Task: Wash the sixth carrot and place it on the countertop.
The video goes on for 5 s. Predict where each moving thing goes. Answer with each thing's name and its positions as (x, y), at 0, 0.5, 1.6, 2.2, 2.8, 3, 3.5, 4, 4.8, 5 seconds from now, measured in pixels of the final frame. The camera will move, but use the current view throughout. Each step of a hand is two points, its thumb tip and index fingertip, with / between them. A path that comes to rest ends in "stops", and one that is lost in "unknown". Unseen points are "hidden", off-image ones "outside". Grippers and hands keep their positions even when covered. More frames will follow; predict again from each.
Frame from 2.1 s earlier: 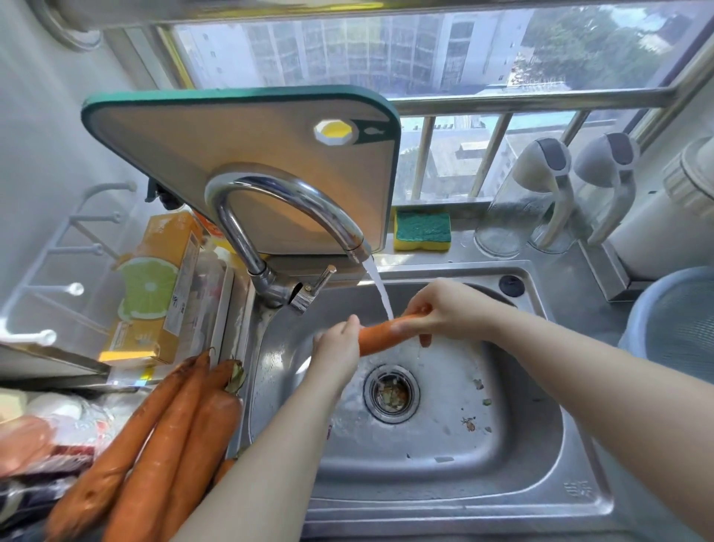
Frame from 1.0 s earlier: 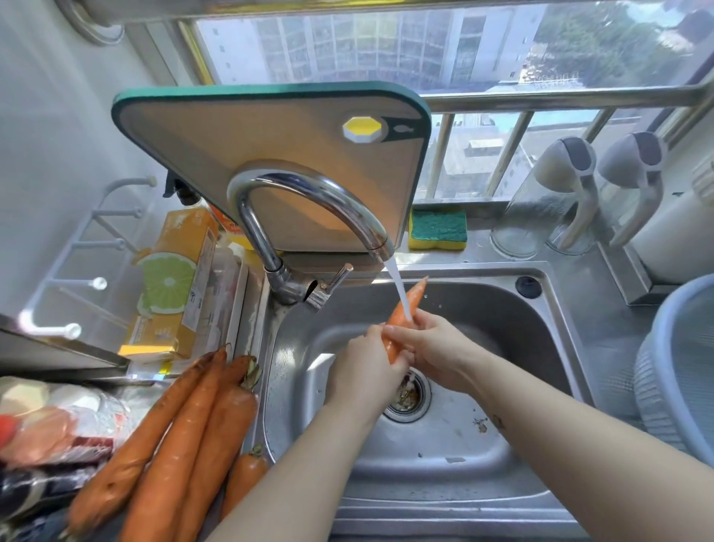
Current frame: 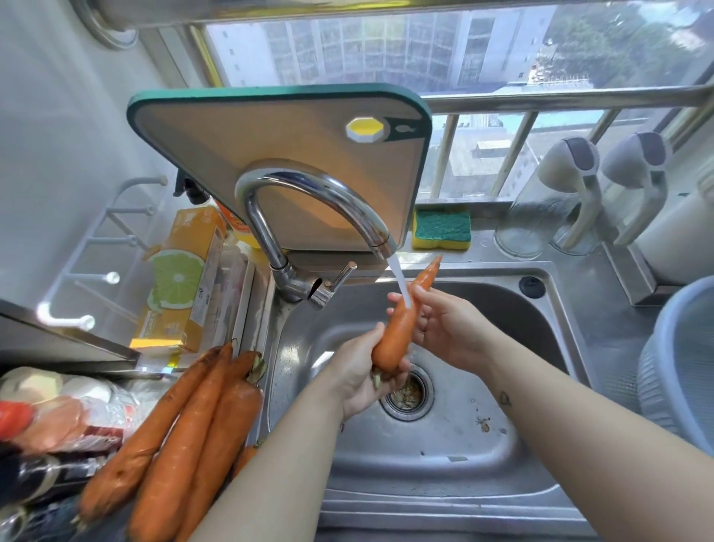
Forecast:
tapered orange carrot: (402, 320) (427, 287) (420, 297) (410, 345) (409, 364) (391, 361) (397, 357) (393, 350) (404, 360) (390, 359)
left hand: (387, 320)/(408, 336) (405, 323)/(403, 305) (430, 326)/(427, 334) (393, 333)/(410, 369) (392, 355)/(404, 393) (366, 358)/(381, 387) (374, 354)/(389, 387) (399, 352)/(390, 380) (425, 378)/(418, 365) (408, 361)/(409, 369)
right hand: (409, 287)/(395, 286) (413, 272)/(421, 273) (404, 271)/(398, 287) (400, 307)/(403, 308) (415, 299)/(398, 316) (397, 309)/(384, 307) (395, 307)/(386, 311) (394, 309)/(401, 290) (415, 288)/(401, 309) (383, 309)/(378, 306)

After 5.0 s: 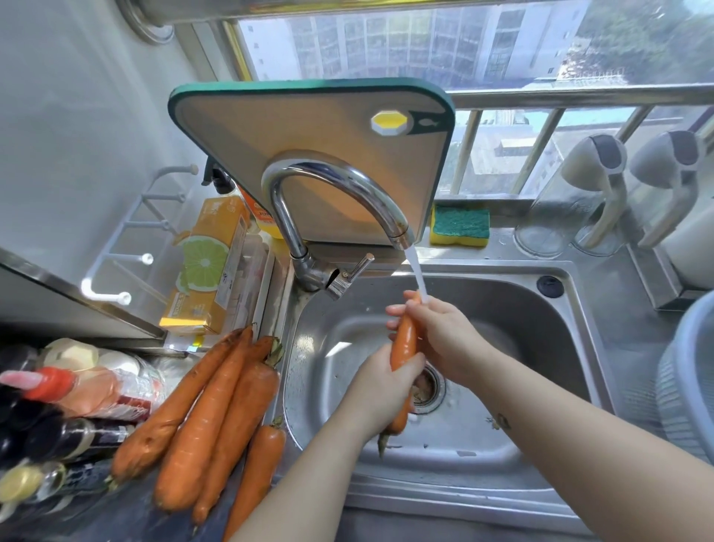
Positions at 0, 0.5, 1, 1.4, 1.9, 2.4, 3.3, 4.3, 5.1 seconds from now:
tapered orange carrot: (404, 349) (413, 348) (413, 345) (411, 353) (407, 345) (403, 345) (402, 335) (399, 333) (405, 323)
left hand: (421, 352)/(422, 360) (429, 363)/(424, 367) (424, 353)/(422, 352) (434, 359)/(420, 338) (422, 360)/(403, 329) (396, 310)/(421, 343) (415, 355)/(407, 314) (401, 357)/(394, 311) (383, 345)/(383, 322)
right hand: (398, 300)/(394, 297) (421, 282)/(401, 294) (428, 278)/(412, 293) (431, 281)/(416, 299) (421, 281)/(412, 298) (396, 306)/(393, 295) (425, 281)/(415, 290) (434, 287)/(415, 291) (443, 282)/(432, 280)

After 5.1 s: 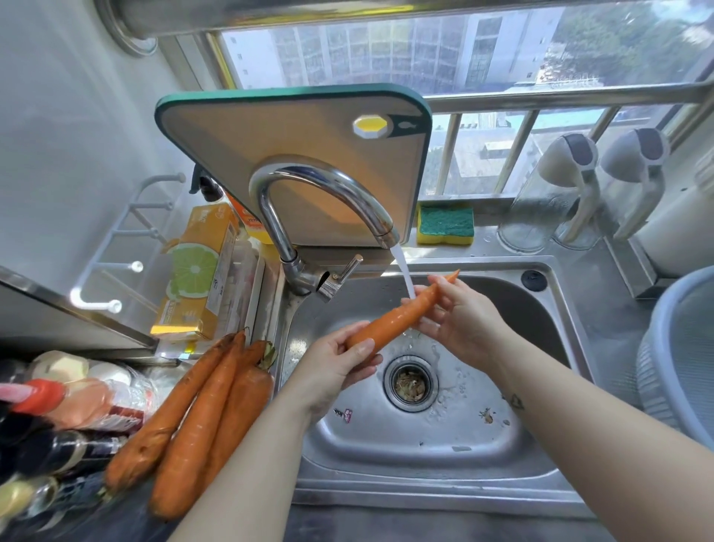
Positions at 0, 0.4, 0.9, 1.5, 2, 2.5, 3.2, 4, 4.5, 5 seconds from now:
tapered orange carrot: (395, 321) (434, 311) (459, 314) (456, 311) (461, 308) (446, 310) (460, 304) (382, 309) (379, 312) (462, 290)
left hand: (375, 343)/(374, 321) (395, 314)/(389, 291) (416, 284)/(426, 281) (395, 280)/(413, 282) (425, 296)/(425, 279) (380, 284)/(392, 289) (408, 278)/(420, 276) (346, 303)/(347, 302) (351, 310)/(348, 285) (403, 266)/(421, 262)
right hand: (430, 280)/(419, 278) (458, 301)/(458, 300) (485, 313)/(480, 311) (478, 310)/(482, 302) (486, 309)/(489, 302) (467, 302)/(468, 291) (479, 294)/(482, 291) (390, 293)/(394, 279) (441, 263)/(415, 282) (520, 280)/(501, 281)

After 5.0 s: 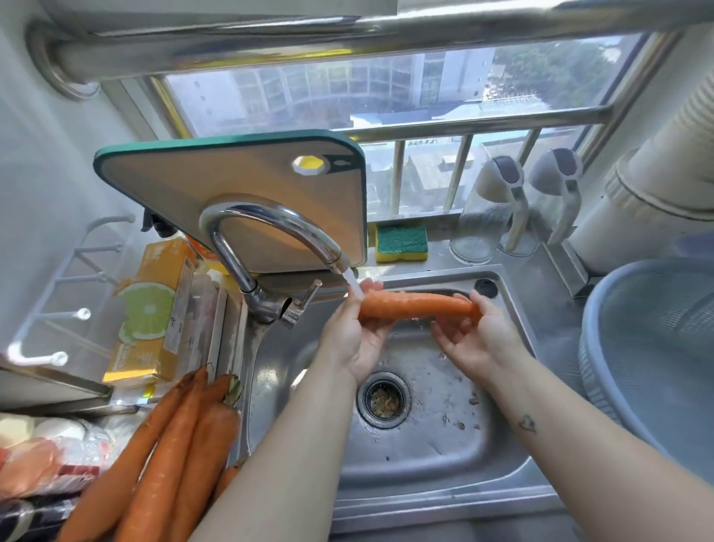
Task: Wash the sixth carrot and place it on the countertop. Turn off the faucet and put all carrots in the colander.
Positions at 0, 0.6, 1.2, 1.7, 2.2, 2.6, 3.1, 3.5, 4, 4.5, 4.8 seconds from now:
tapered orange carrot: (416, 305) (395, 315) (309, 319) (398, 285) (401, 325) (398, 330) (254, 382) (231, 463) outside (204, 503) (204, 503)
left hand: (360, 287)/(376, 282) (340, 303)/(353, 306) (253, 302)/(246, 295) (343, 298)/(357, 306) (328, 333)/(332, 320) (355, 388)/(353, 348) (247, 430)/(218, 376) outside/(185, 498) (245, 487)/(241, 489) (364, 301)/(382, 304) (334, 288)/(326, 276)
right hand: (468, 291)/(451, 294) (429, 299)/(426, 289) (350, 313)/(351, 300) (443, 258)/(444, 248) (393, 318)/(395, 305) (387, 336)/(389, 328) (232, 371)/(236, 373) (208, 472)/(216, 476) (265, 421)/(272, 436) (372, 291)/(360, 299) (367, 286)/(350, 305)

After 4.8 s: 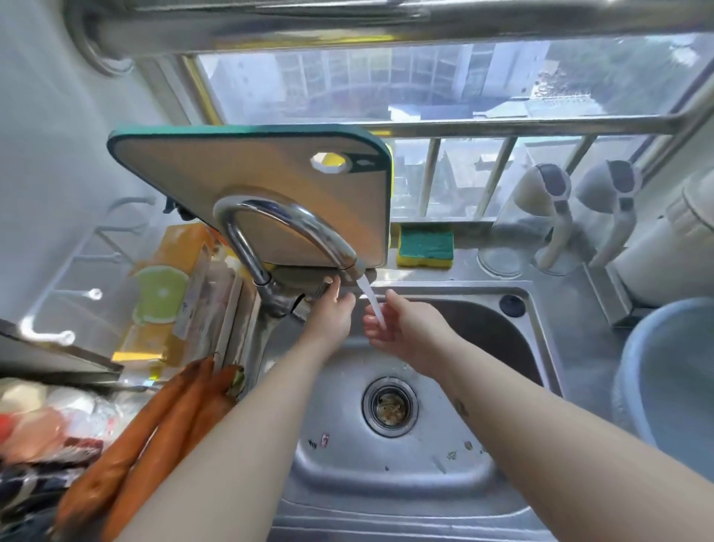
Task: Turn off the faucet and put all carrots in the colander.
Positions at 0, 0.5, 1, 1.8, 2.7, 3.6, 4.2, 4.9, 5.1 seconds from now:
tapered orange carrot: (199, 491) (199, 491) (199, 491) (199, 491) (193, 524) (520, 356) outside outside outside
chrome faucet lever: (328, 284) (313, 277) (314, 286) stops
pair of long thick carrots: (139, 444) (139, 444) (139, 444) (139, 444) (159, 432) (395, 378) outside outside outside
slender orange carrot: outside outside outside outside outside (501, 394) outside outside outside
left hand: (349, 290)/(343, 276) (324, 278)/(324, 273) (341, 439)/(357, 442) (186, 463)/(122, 403) (175, 470)/(134, 410) (435, 420)/(411, 345) outside outside (656, 395)/(647, 366)
right hand: (384, 292)/(364, 311) (406, 298)/(391, 313) (417, 400)/(418, 404) (191, 502)/(229, 494) (166, 497)/(212, 485) (488, 331)/(533, 295) outside outside (624, 346)/(627, 340)

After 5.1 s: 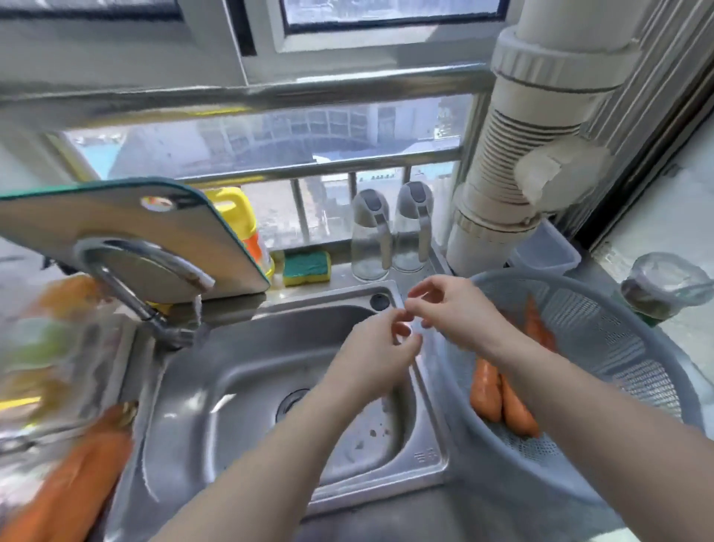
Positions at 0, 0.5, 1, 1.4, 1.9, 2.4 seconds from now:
pair of carrots, one with a green stub: (73, 483) (68, 475) (86, 474) (166, 411) (386, 313) (539, 362)
left hand: (418, 329)/(420, 314) (91, 476)/(68, 433) (108, 500)/(65, 446) (199, 427)/(166, 368) (413, 333)/(388, 290) (566, 361)/(501, 312)
right hand: (402, 302)/(406, 299) (140, 451)/(145, 441) (91, 470)/(111, 474) (155, 394)/(191, 385) (403, 285)/(403, 287) (540, 322)/(548, 323)

